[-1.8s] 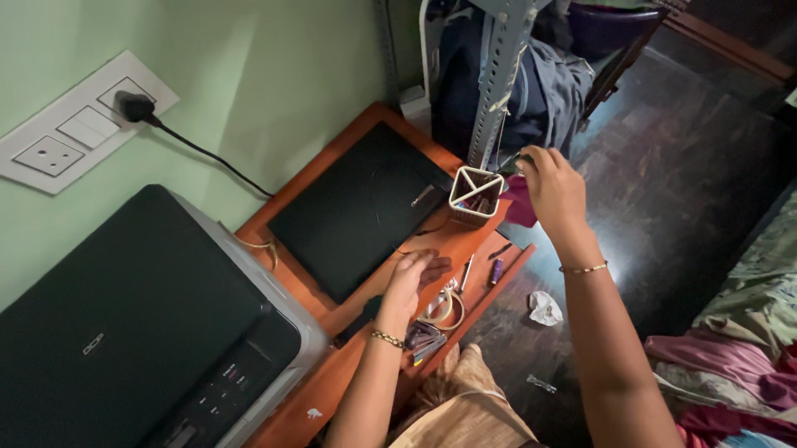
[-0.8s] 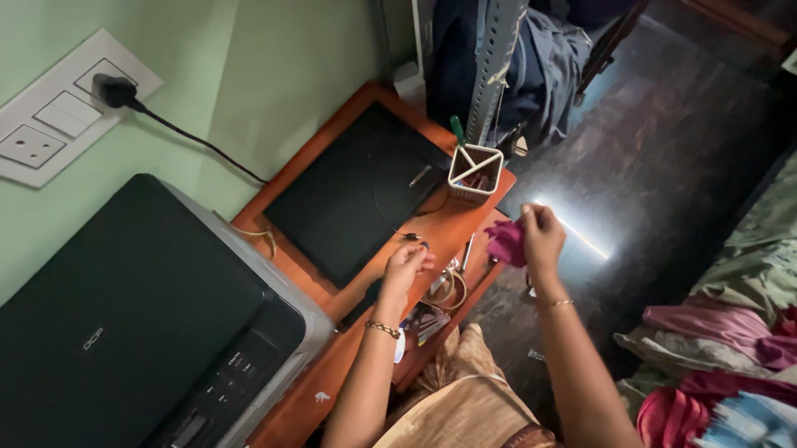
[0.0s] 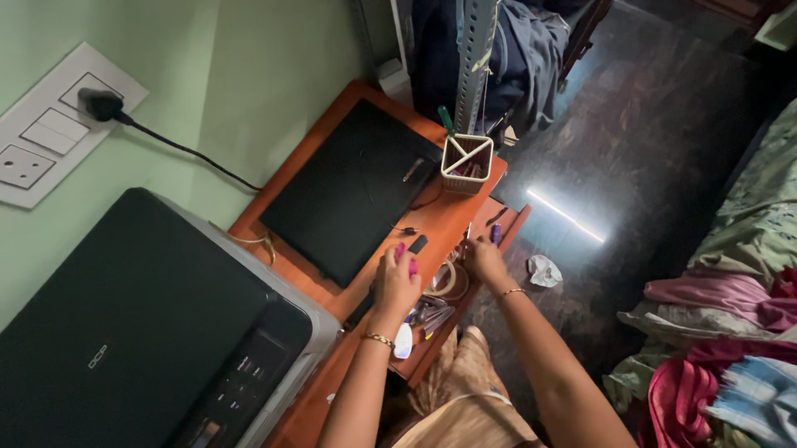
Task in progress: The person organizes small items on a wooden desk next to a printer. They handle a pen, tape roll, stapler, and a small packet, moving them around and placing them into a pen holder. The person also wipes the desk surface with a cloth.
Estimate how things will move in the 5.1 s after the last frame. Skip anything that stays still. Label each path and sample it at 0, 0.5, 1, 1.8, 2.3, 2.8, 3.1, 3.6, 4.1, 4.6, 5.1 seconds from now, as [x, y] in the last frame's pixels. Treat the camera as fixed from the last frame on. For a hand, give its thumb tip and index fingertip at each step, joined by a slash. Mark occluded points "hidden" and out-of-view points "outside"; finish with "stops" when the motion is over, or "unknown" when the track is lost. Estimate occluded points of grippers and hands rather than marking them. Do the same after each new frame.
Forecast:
white and black pen: [468, 236] [482, 230] [518, 115] [496, 127] stops
left hand: [414, 274]/[413, 258] [429, 277]/[423, 263] [428, 263]/[419, 256] stops
right hand: [465, 251]/[463, 245] [488, 251]/[494, 243] [528, 122]/[531, 113] [516, 169]/[521, 156] [494, 230]/[491, 210] [477, 235]/[476, 214] [468, 239]/[459, 222] [484, 250]/[482, 236] [485, 242]/[481, 238] [500, 226]/[497, 221] [494, 229]/[490, 225]

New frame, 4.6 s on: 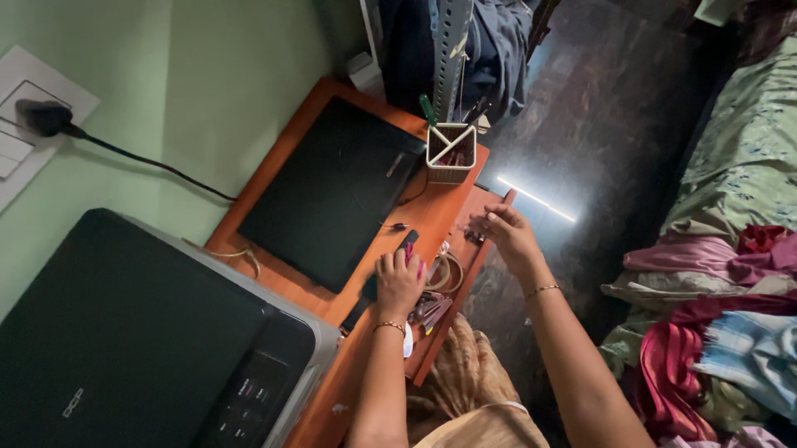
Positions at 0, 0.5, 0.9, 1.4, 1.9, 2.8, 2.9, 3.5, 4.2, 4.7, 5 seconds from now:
magenta cloth: [412, 258] [411, 258] [411, 258] [435, 254] [456, 245] [450, 269] [447, 273] [442, 276] [460, 274] [438, 255] [416, 266]
thin pink tangled wire: [471, 229] [461, 234] [464, 234] [468, 229] [477, 227] [475, 227] [474, 227] [417, 212] stops
small black clip: hidden hidden hidden hidden hidden [444, 232] [444, 238] [450, 252] [467, 251] [466, 235] [466, 225]
left hand: [424, 264]/[414, 261] [423, 266]/[413, 264] [422, 266]/[414, 263] [446, 256]/[438, 239] [472, 237]/[465, 232] [450, 241]/[454, 247] [450, 248]/[448, 255] [451, 264]/[446, 270] [475, 264]/[468, 263] [444, 246]/[432, 243] [427, 271]/[419, 269]
right hand: [490, 216]/[487, 211] [484, 219]/[480, 216] [490, 217]/[486, 214] [497, 209]/[492, 205] [495, 210]/[490, 207] [500, 208]/[493, 205] [497, 205]/[491, 202] [432, 201]/[426, 188] [474, 248]/[473, 250] [480, 211]/[479, 208] [470, 209]/[466, 207]

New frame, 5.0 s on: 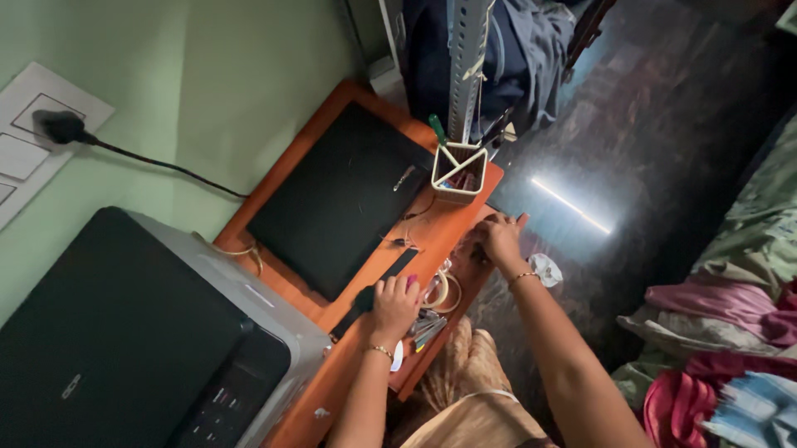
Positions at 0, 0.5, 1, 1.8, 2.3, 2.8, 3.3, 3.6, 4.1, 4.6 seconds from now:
magenta cloth: [412, 285] [410, 282] [412, 285] [410, 284] [411, 287] [413, 289] [412, 286] [414, 286] [371, 319] [381, 326]
small black clip: [472, 246] [474, 230] stops
tan tape roll: [442, 292] [442, 292] [442, 292] [442, 292] [438, 296] [446, 299] [448, 296] [468, 286] [406, 278] [401, 274]
left hand: [423, 292]/[414, 289] [421, 290]/[412, 289] [420, 290]/[411, 293] [418, 290]/[410, 291] [421, 294]/[412, 291] [423, 295]/[415, 293] [423, 294]/[413, 292] [420, 292]/[414, 292] [382, 321]/[374, 311] [390, 327]/[380, 308]
right hand: [481, 229]/[477, 226] [470, 259]/[465, 250] [472, 248]/[470, 243] [464, 240]/[460, 230] [437, 288]/[450, 281] [461, 298]/[467, 290] [464, 290]/[471, 290] [483, 286]/[491, 287] [421, 274]/[429, 278] [453, 288]/[455, 283]

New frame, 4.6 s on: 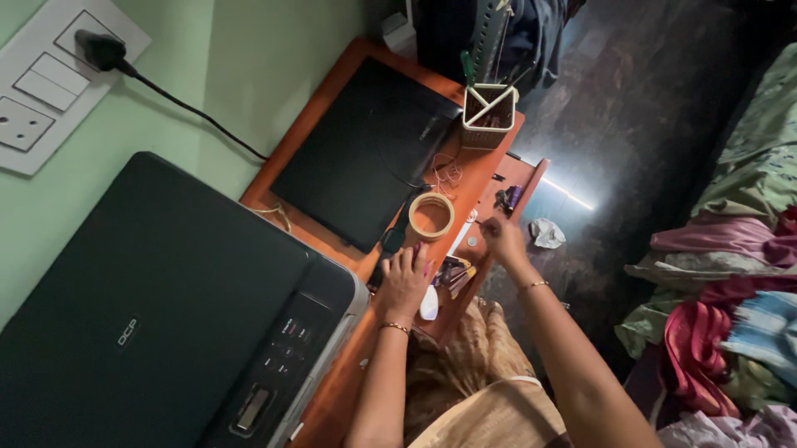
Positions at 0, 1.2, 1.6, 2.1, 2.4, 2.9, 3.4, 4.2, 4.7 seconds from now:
small dark stapler: [456, 263] [456, 263] [467, 270] [510, 169] [504, 113] [502, 109] hidden hidden hidden
left hand: [431, 263]/[422, 243] [449, 272]/[424, 251] stops
right hand: [481, 228]/[483, 224] [483, 270]/[483, 259] [480, 269]/[477, 264] [527, 173]/[530, 170] [521, 104]/[524, 101] [511, 98]/[522, 93] [510, 125]/[512, 121] [469, 281]/[457, 267] [468, 280]/[457, 268]

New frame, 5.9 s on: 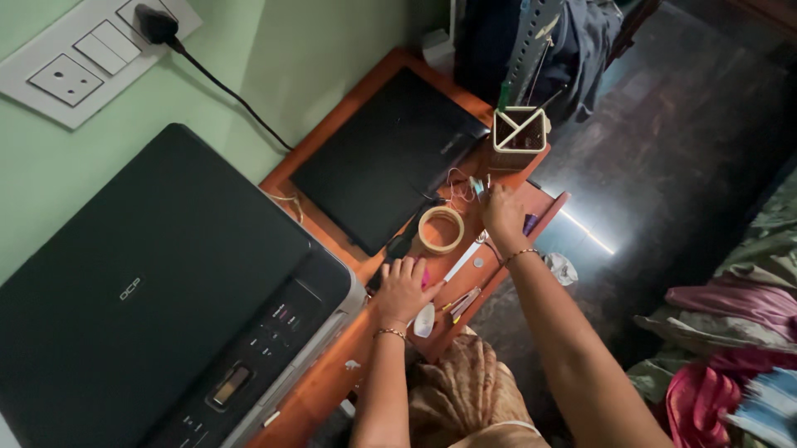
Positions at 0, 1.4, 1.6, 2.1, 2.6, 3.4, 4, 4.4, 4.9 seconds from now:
yellow-tipped clips: [464, 304] [473, 275] [501, 218] [484, 183] stops
white glue bottle with blue cap: [425, 320] [425, 320] [425, 320] [425, 320] [425, 320] [427, 318] [435, 314] [466, 286] [538, 141]
right hand: [485, 193]/[494, 192] [485, 281]/[483, 273] [507, 230]/[505, 228] [487, 187]/[490, 190] [500, 210]/[498, 203] [425, 311]/[443, 285] [432, 312]/[444, 291] [464, 279]/[477, 262] [536, 148]/[544, 132]

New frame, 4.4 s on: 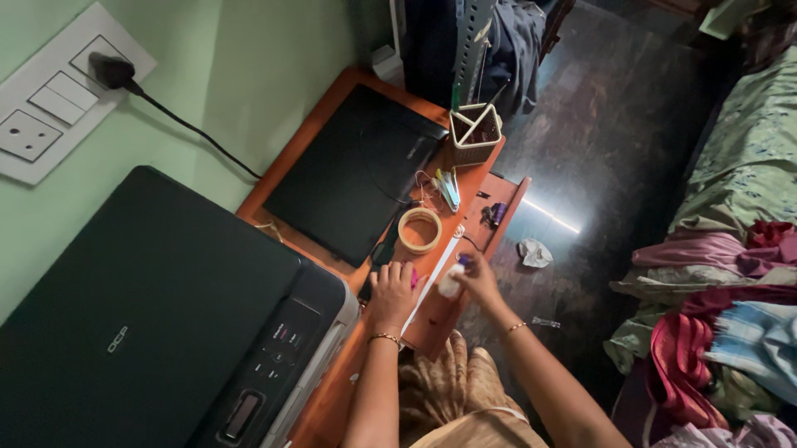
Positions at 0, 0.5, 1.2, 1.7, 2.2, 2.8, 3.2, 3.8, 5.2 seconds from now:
white glue bottle with blue cap: [453, 277] [492, 128] [484, 127] stops
left hand: [426, 276]/[409, 264] [421, 271]/[410, 262] [425, 269]/[410, 263] [428, 272]/[409, 261] [426, 271]/[408, 263] [425, 272]/[407, 261] [424, 273]/[407, 263] [425, 271]/[408, 261] [462, 278]/[456, 282]
right hand: [450, 272]/[458, 253] [492, 134]/[496, 118] [514, 166]/[514, 158] [449, 289]/[437, 262] [454, 276]/[434, 263] [437, 282]/[427, 263] [427, 284]/[420, 265] [437, 266]/[435, 254] [531, 257]/[522, 255]

